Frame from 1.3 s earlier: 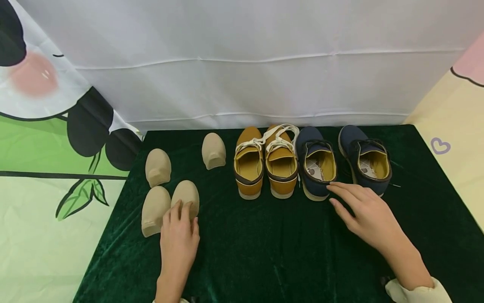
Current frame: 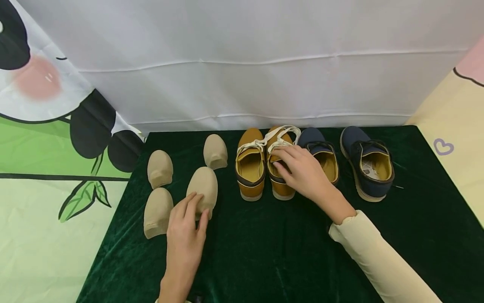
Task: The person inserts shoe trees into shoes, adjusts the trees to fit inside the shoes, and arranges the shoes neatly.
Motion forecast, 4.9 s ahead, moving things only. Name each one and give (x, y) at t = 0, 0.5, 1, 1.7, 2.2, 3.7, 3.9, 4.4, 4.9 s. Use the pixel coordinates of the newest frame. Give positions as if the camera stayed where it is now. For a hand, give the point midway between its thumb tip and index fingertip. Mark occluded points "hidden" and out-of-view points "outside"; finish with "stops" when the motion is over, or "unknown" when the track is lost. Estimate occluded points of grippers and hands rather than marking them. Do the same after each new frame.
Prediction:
beige shoe tree: (202, 191) (221, 187) (237, 182) (249, 173) (252, 169) (253, 168) stops
left hand: (200, 204) (217, 199) (228, 188) (243, 173) (250, 166) (249, 165) (248, 165) (248, 163) (243, 158)
right hand: (265, 159) (250, 154) (244, 151) (245, 150) stops

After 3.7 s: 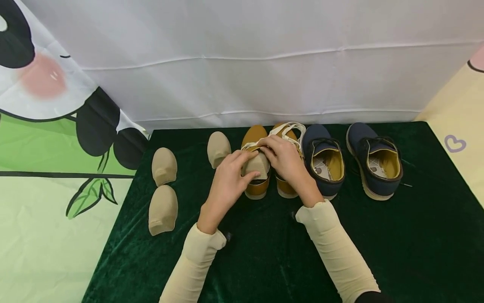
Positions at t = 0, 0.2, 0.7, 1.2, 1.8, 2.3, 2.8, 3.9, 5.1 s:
left hand: (252, 163) (252, 163) (252, 161) (247, 156) (249, 153) (250, 153) (245, 151) stops

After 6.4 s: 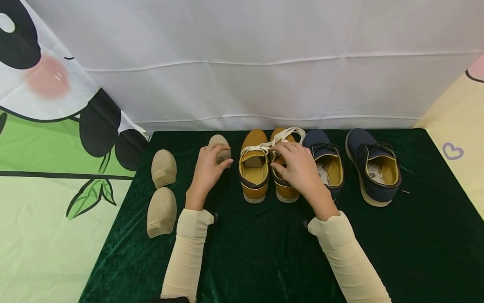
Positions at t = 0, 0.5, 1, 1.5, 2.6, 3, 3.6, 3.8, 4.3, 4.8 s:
beige shoe tree: (219, 149) (219, 149) (220, 150) (218, 149) (236, 144) (252, 151) (275, 174) (278, 178) (287, 176) (290, 171)
left hand: (225, 154) (222, 155) (220, 155) (217, 152) (230, 148) (243, 155) (268, 179) (271, 183) (282, 177) (286, 170)
right hand: (265, 157) (278, 161) (284, 160) (284, 160) (282, 156) (281, 154) (287, 153) stops

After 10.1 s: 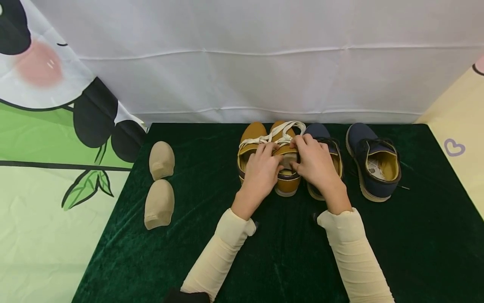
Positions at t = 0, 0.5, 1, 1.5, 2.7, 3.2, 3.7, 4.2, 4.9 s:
left hand: (276, 163) (276, 162) (280, 151) (275, 151) stops

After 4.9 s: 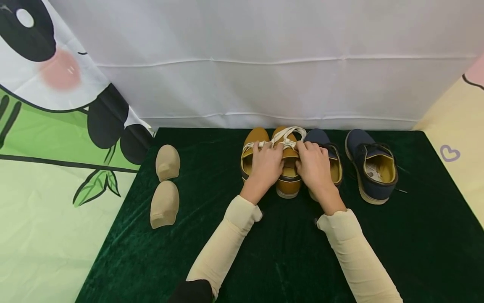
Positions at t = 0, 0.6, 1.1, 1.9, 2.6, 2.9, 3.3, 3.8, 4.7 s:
beige shoe tree: (164, 205) (164, 205) (164, 205) (164, 205) (165, 201) (165, 202) (164, 203) (165, 198) (184, 186)
left hand: (275, 153) (257, 165) (230, 175) (181, 195) (162, 206) (160, 207) (157, 210) (157, 206) (184, 194)
right hand: (290, 155) (294, 156) (308, 157) (316, 159) (323, 159) stops

